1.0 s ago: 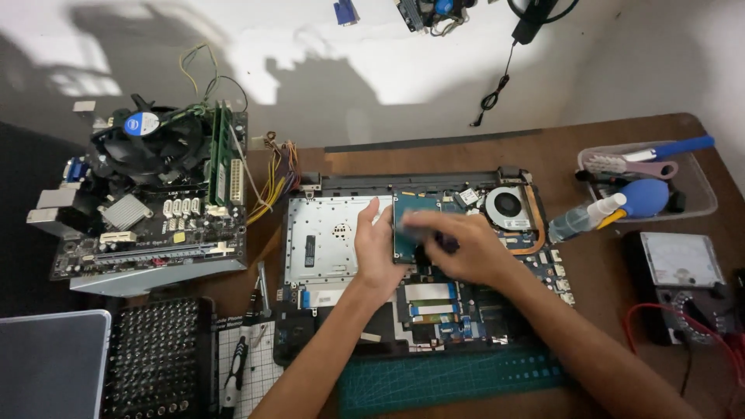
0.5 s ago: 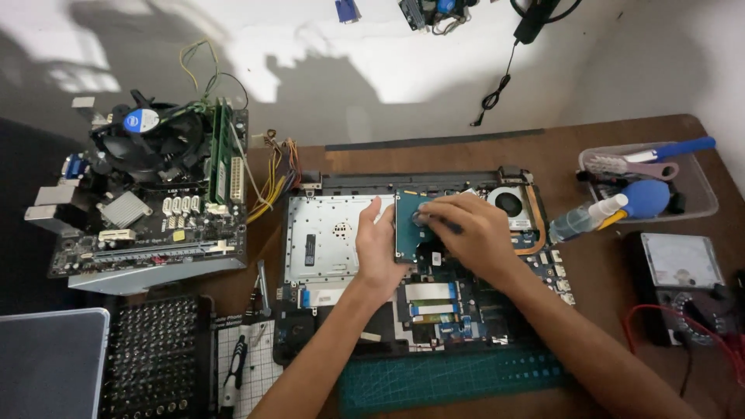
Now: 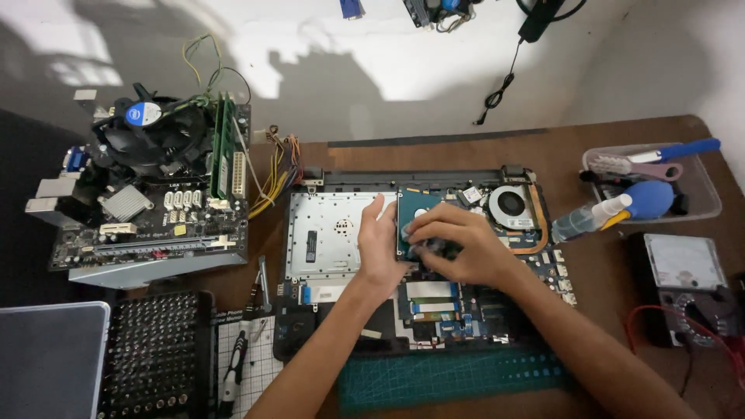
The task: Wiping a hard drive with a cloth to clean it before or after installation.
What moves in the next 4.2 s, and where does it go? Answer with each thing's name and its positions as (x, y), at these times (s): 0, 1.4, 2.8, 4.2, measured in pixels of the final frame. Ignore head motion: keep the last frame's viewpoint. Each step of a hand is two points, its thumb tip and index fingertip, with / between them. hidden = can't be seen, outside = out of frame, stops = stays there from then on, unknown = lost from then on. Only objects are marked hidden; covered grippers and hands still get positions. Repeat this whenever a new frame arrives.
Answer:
teal hard drive: (418, 225) (408, 220) (399, 223) (397, 222)
small blue-gray cloth: (426, 242) (430, 216) (415, 223) (401, 210)
left hand: (372, 197)/(411, 205) (395, 194)/(413, 194) (384, 196)/(403, 208) (380, 195)/(399, 207)
right hand: (416, 249)/(410, 242) (417, 226)/(413, 208) (423, 227)/(407, 222) (422, 237)/(395, 215)

